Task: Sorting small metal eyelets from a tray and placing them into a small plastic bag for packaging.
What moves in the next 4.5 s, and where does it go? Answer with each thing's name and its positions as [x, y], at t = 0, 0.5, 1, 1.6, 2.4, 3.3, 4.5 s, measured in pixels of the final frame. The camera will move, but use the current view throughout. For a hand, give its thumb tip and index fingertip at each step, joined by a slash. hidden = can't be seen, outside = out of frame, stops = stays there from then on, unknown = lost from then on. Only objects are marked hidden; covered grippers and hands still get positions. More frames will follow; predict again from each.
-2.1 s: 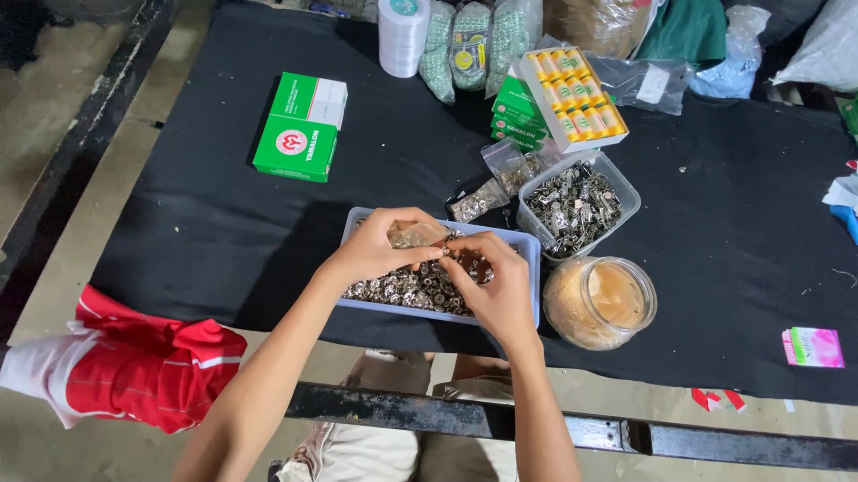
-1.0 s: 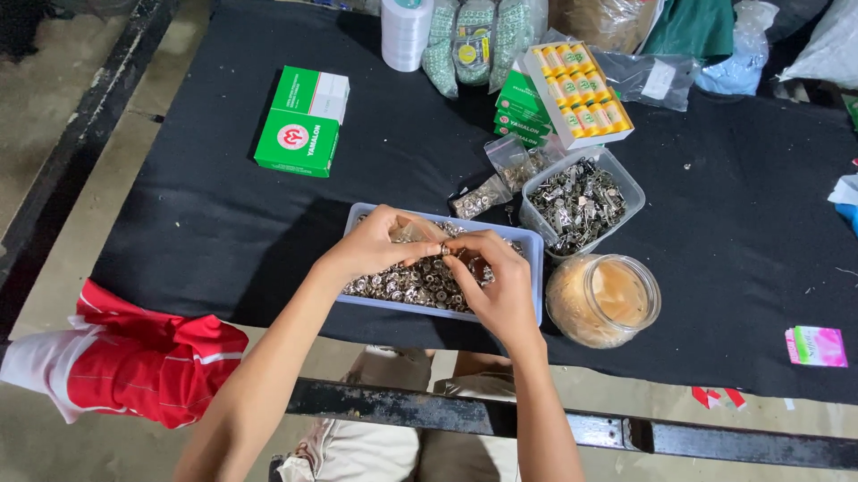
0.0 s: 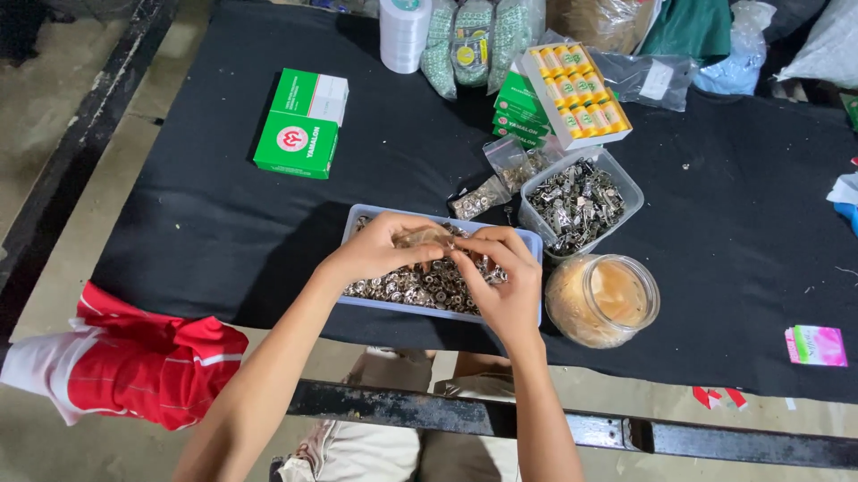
small clear plastic bag of eyelets: [422, 238] [437, 241] [411, 206] [422, 236] [425, 229] [428, 240] [419, 220]
left hand: [443, 255]/[454, 240] [450, 267]/[454, 239] [419, 218]/[427, 211] [429, 251]/[432, 231] [438, 244]/[426, 215] [458, 260]/[445, 251] [425, 227]/[416, 213]
right hand: [454, 250]/[454, 240] [473, 240]/[467, 241] [441, 275]/[438, 262] [443, 275]/[444, 268] [469, 270]/[451, 268] [458, 253]/[455, 254] [474, 255]/[469, 235]

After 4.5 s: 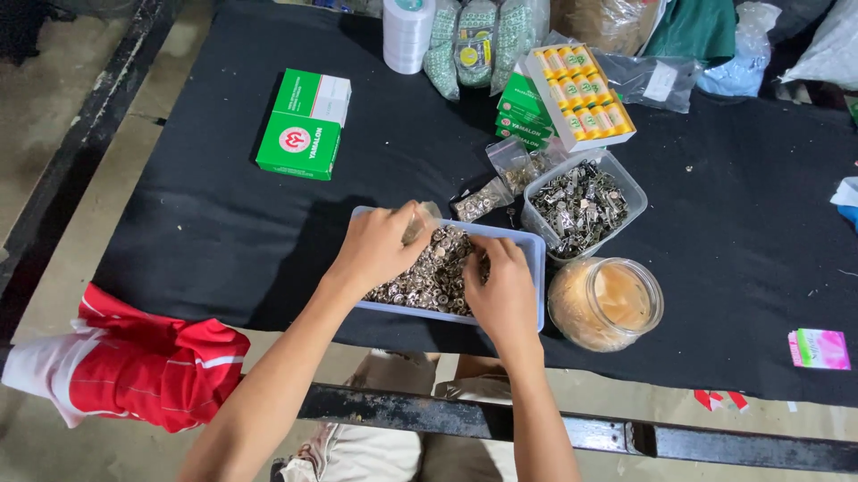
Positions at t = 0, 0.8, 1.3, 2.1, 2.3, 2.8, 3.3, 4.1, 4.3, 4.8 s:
small clear plastic bag of eyelets: [421, 221] [426, 232] [425, 236] [423, 249] [422, 248] [422, 240] [418, 238] [434, 255] stops
left hand: [428, 228]/[418, 213] [438, 237]/[427, 252] [441, 251]/[440, 245] [426, 267]/[439, 241] [420, 261]/[436, 236] [426, 258]/[443, 237] [436, 256]/[443, 244] [449, 275]/[455, 241] [449, 275]/[453, 243] [444, 269]/[459, 236]
right hand: [476, 256]/[471, 236] [442, 273]/[443, 253] [461, 260]/[451, 250] [473, 255]/[467, 244] [471, 255]/[464, 246] [476, 254]/[466, 243] [450, 261]/[448, 245] [462, 255]/[451, 246] [457, 259]/[443, 248] [460, 259]/[451, 249]

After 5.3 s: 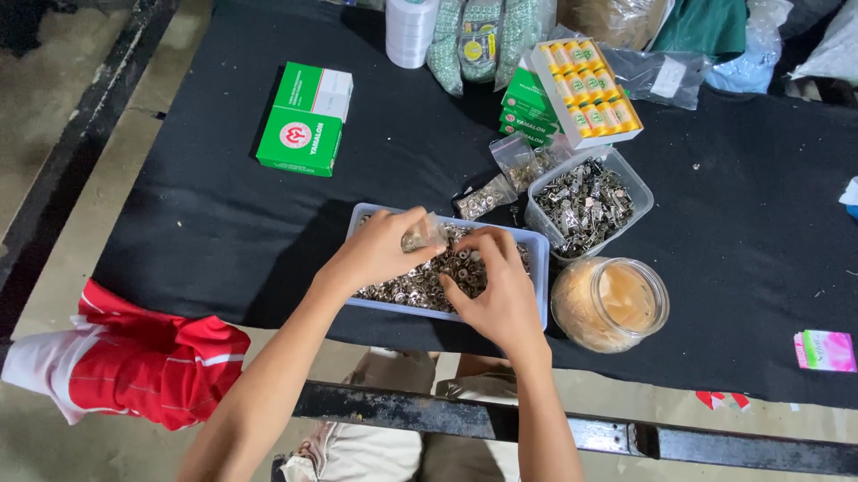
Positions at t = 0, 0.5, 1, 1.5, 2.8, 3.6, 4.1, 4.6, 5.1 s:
small clear plastic bag of eyelets: [424, 234] [431, 239] [437, 253] [434, 255] [435, 258] [434, 255] [435, 254] [437, 258] [421, 215]
left hand: [437, 249]/[426, 226] [449, 256]/[454, 218] [443, 269]/[460, 238] [439, 276]/[461, 238] [436, 273]/[460, 241] [439, 271]/[464, 235] [439, 271]/[460, 235] [436, 274]/[456, 239] [433, 227]/[430, 213]
right hand: [446, 281]/[453, 250] [479, 249]/[476, 246] [464, 260]/[460, 260] [460, 262]/[446, 254] [451, 262]/[451, 258] [454, 265]/[452, 260] [451, 262]/[451, 259] [452, 265]/[453, 263] [498, 254]/[489, 234]

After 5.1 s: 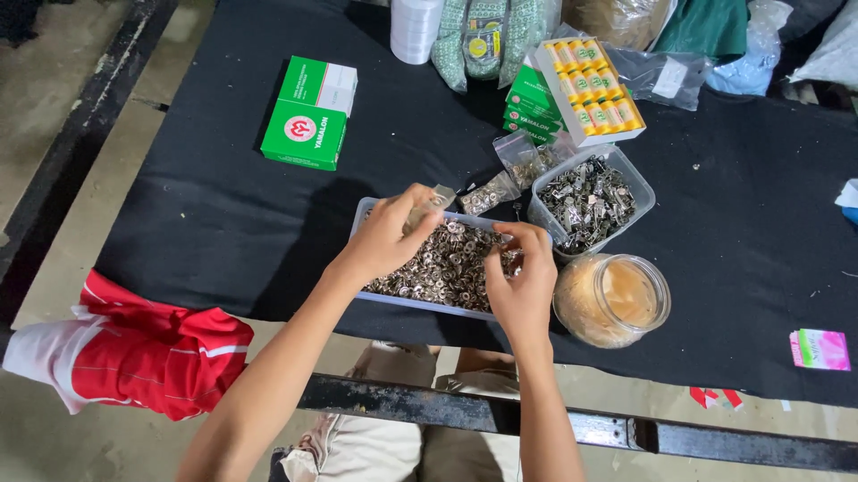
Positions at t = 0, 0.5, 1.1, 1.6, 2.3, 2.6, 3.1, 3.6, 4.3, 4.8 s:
small clear plastic bag of eyelets: [428, 209] [407, 211] [419, 205] [420, 199] [442, 237] [441, 243] [419, 190] [428, 193] [438, 228] [443, 219]
left hand: [439, 220]/[436, 207] [406, 195]/[428, 174] [445, 208]/[416, 181] [436, 210]/[424, 176] [451, 236]/[465, 229] [460, 256]/[469, 235] [415, 181]/[431, 173] [426, 193]/[438, 187] [458, 241]/[469, 217] [436, 212]/[442, 212]
right hand: [502, 248]/[494, 229] [443, 267]/[439, 241] [458, 258]/[446, 240] [430, 283]/[423, 268] [484, 245]/[481, 235] [473, 247]/[476, 239] [418, 278]/[416, 268] [421, 272]/[418, 269] [471, 233]/[469, 230] [471, 252]/[464, 233]

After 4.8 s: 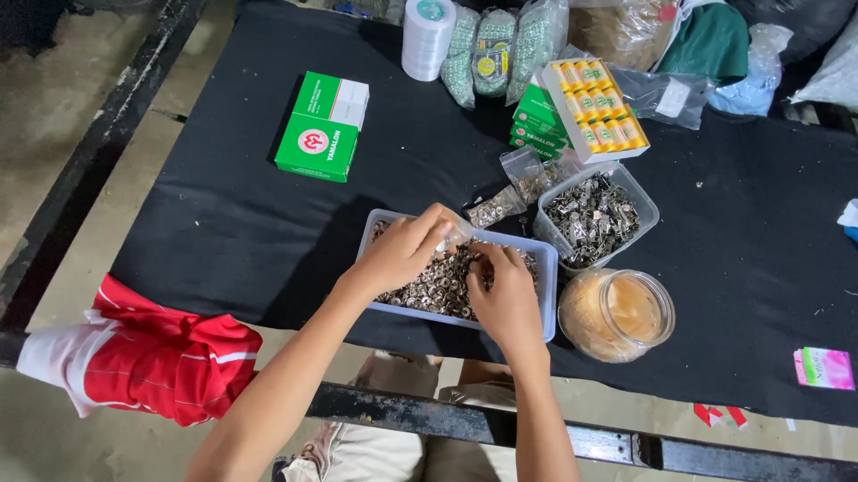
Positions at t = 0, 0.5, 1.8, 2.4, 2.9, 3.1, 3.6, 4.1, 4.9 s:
small clear plastic bag of eyelets: [452, 233] [438, 211] [438, 220] [434, 219] [431, 217] [424, 207] [436, 232] [439, 245] [437, 242]
left hand: [446, 226]/[451, 225] [442, 213]/[443, 211] [447, 223]/[450, 234] [451, 214]/[449, 218] [444, 216]/[445, 215] [435, 204]/[437, 206] [455, 243]/[456, 223] [459, 265]/[458, 255] [460, 257]/[461, 247]
right hand: [479, 266]/[472, 247] [500, 272]/[479, 237] [458, 279]/[449, 261] [423, 302]/[439, 262] [445, 270]/[448, 257] [431, 299]/[442, 248] [461, 256]/[449, 246] [474, 261]/[450, 249] [467, 256]/[459, 250]

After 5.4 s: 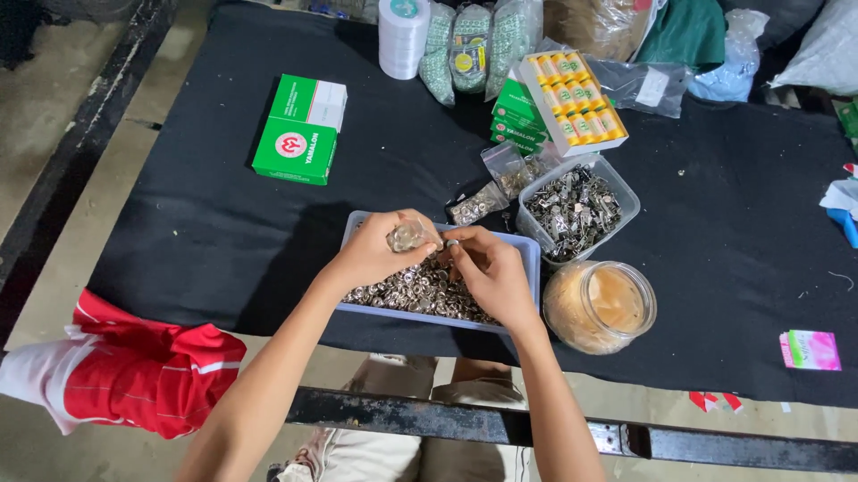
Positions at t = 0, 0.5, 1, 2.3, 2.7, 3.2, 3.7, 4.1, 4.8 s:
left hand: [433, 250]/[436, 240] [433, 249]/[443, 234] [431, 249]/[439, 229] [437, 259]/[441, 247] [434, 238]/[440, 223] [436, 252]/[451, 235] [432, 246]/[440, 231] [438, 248]/[446, 231] [430, 231]/[435, 213]
right hand: [454, 249]/[439, 236] [452, 252]/[449, 243] [442, 257]/[444, 247] [449, 259]/[444, 255] [471, 245]/[451, 216] [448, 242]/[442, 235] [450, 247]/[440, 237] [463, 239]/[459, 228] [463, 245]/[449, 239]

